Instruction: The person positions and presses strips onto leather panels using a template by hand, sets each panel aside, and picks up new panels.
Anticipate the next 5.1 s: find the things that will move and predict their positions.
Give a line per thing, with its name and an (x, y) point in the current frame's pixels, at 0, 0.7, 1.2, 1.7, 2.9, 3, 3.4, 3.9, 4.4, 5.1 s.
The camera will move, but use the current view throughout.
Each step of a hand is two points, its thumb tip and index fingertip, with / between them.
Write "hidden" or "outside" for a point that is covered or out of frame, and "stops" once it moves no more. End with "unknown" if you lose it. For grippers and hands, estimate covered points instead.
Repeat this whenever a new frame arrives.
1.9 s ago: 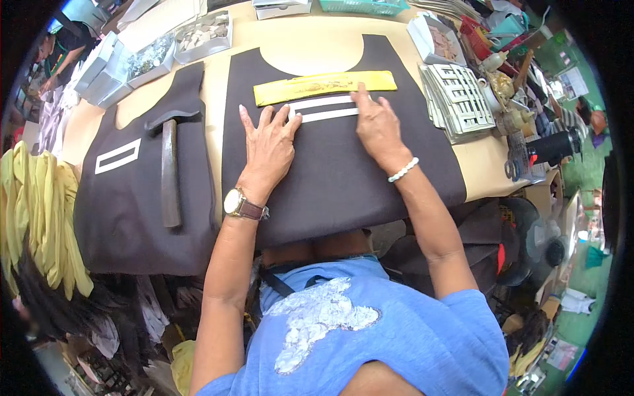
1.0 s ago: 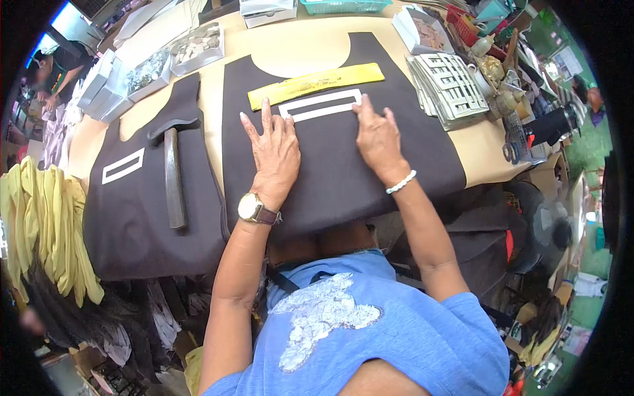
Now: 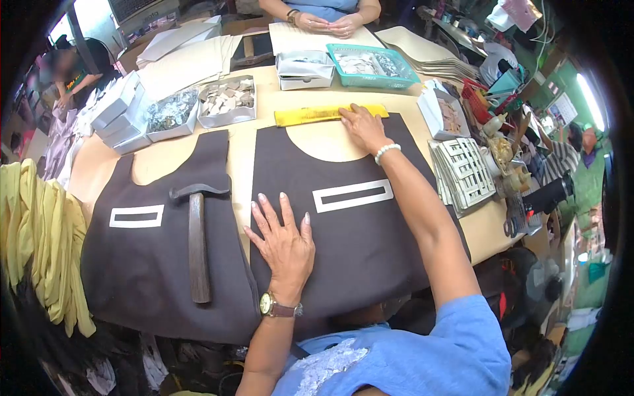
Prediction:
dark leather panel: (359, 236) (359, 237) (363, 249) (300, 390) (167, 321) (171, 311) (163, 263) (171, 266) (173, 263) (168, 261)
white slotted strip: (353, 195) (353, 195) (365, 214) (266, 293) (128, 260) (132, 249) (131, 208) (141, 213) (140, 215) (131, 217)
left hand: (303, 218)/(280, 195) (283, 219)/(276, 202) (294, 251)/(287, 222) (132, 357)/(71, 323) (73, 267)/(63, 243) (78, 255)/(70, 230) (84, 203)/(73, 185) (123, 205)/(109, 199) (116, 196)/(103, 195) (173, 201)/(159, 181)
right hand: (344, 121)/(342, 112) (413, 159)/(420, 151) (421, 163)/(423, 160) (473, 116)/(462, 99) (202, 242)/(201, 221) (206, 227)/(206, 207) (197, 176)/(208, 153) (202, 178)/(213, 155) (202, 180)/(214, 157) (205, 167)/(221, 145)

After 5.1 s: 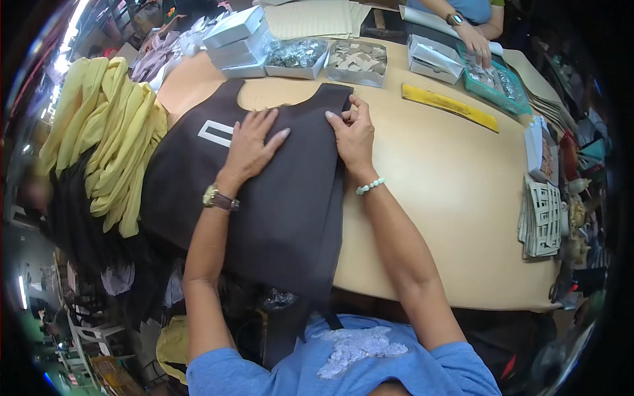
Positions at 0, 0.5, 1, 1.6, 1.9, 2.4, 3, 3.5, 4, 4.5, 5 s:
hammer: hidden hidden (348, 165) (277, 185) (293, 188) stops
dark leather panel: hidden hidden hidden hidden hidden hidden (486, 358) (483, 365) (494, 365) (488, 268) (466, 243)
left hand: (285, 134)/(273, 111) (288, 132)/(271, 111) (290, 134)/(270, 111) (234, 115)/(235, 97) (254, 116)/(257, 102) (269, 123)/(269, 112) (402, 234)/(404, 182) (442, 288)/(455, 261) (443, 288)/(454, 259) (436, 253)/(434, 213) (366, 273)/(355, 219)
right hand: (330, 114)/(350, 99) (344, 149)/(342, 119) (380, 140)/(382, 113) (309, 146)/(307, 126) (435, 122)/(472, 121) (535, 165)/(531, 158) (501, 341)/(506, 347) (495, 323)/(499, 334) (532, 359)/(531, 348) (473, 171)/(454, 152) (507, 159)/(513, 132)

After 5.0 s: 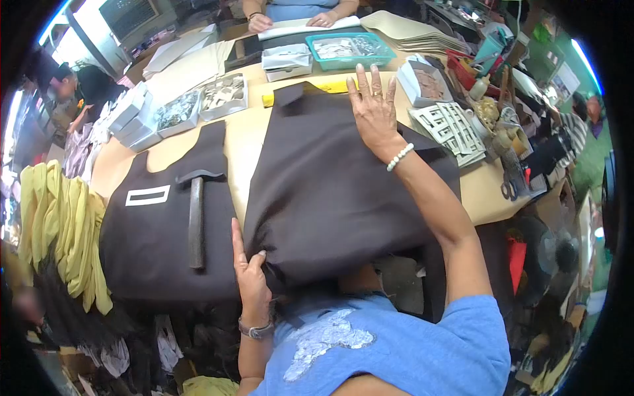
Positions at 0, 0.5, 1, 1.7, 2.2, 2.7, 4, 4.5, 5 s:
yellow template strip: (317, 89) (317, 89) (317, 89) (317, 89) (314, 92) (310, 117) (327, 174) stops
dark leather panel: (342, 190) (334, 198) (332, 211) (326, 209) (336, 212) stops
left hand: (265, 254)/(238, 216) (278, 278)/(249, 243) (345, 282)/(322, 234) (358, 268)/(357, 218) (364, 270)/(356, 224) (369, 260)/(356, 223) (286, 207)/(266, 186) stops
right hand: (358, 104)/(351, 80) (334, 183)/(353, 147) (366, 169)/(382, 145) (347, 129)/(358, 107) (310, 96)/(316, 85) (312, 103)/(316, 101) (393, 169)/(400, 156) stops

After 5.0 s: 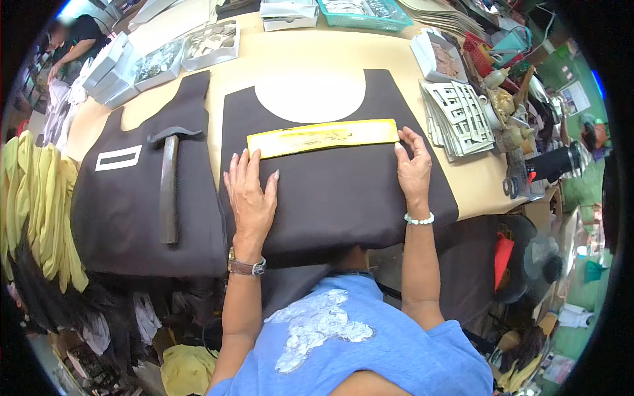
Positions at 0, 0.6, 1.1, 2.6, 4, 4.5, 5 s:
yellow template strip: (323, 137) (320, 137) (320, 137) (323, 136) (341, 134) (327, 134) (322, 136)
white slotted strip: hidden hidden hidden hidden hidden (356, 147) (329, 161)
left hand: (273, 176)/(255, 152) (272, 176)/(255, 153) (271, 175)/(254, 153) (270, 176)/(257, 155) (286, 143)/(283, 146) (272, 146)/(283, 140) (277, 162)/(280, 141)
right hand: (398, 145)/(405, 130) (394, 146)/(395, 135) (391, 147)/(393, 138) (390, 148)/(393, 137) (480, 136)/(485, 130) (401, 143)/(409, 121) (371, 151)/(380, 130)

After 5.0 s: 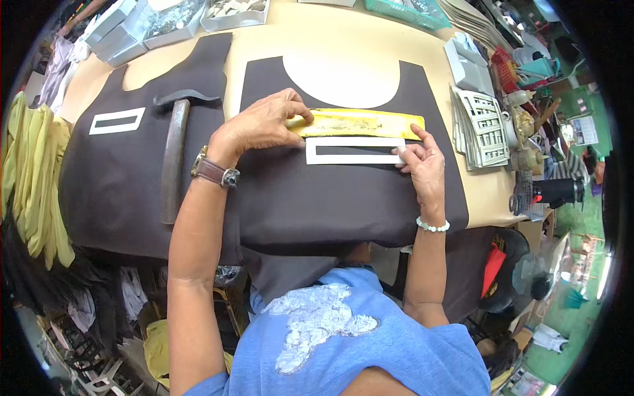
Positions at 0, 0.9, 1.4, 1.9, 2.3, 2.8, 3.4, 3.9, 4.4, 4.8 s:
left hand: (303, 144)/(308, 121) (304, 144)/(307, 121) (303, 144)/(310, 120) (303, 144)/(309, 121) (297, 158)/(308, 155) (288, 165)/(315, 151) (284, 166)/(313, 152) (288, 164)/(314, 150) (285, 182)/(278, 169) (294, 159)/(264, 128)
right hand: (401, 148)/(411, 127) (404, 152)/(417, 134) (403, 152)/(417, 134) (402, 151)/(409, 139) (414, 152)/(411, 140) (349, 163)/(341, 135) (416, 151)/(415, 131) (384, 182)/(382, 153) (420, 174)/(425, 151) (364, 129)/(363, 108)

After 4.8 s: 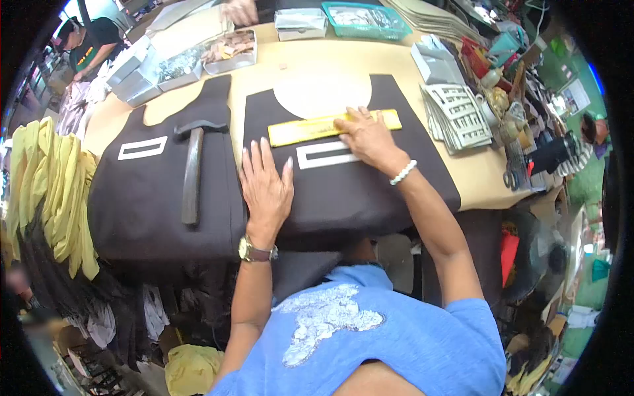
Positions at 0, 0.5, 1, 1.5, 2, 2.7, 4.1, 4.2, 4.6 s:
yellow template strip: (335, 125) (327, 69) stops
dark leather panel: (339, 180) (342, 180) (300, 230) (85, 350) (160, 226) (167, 198) stops
white slotted strip: (335, 152) (335, 152) (279, 221) (176, 193) (124, 176) (142, 153) (146, 158) (146, 158) (142, 156)
left hand: (286, 163)/(261, 142) (275, 167)/(257, 150) (204, 273)/(186, 242) unknown
right hand: (344, 135)/(340, 118) (401, 120)/(418, 112) (369, 153)/(366, 133) outside/(50, 329) (186, 147)/(198, 116) (209, 115)/(206, 100) (211, 121)/(216, 108) stops

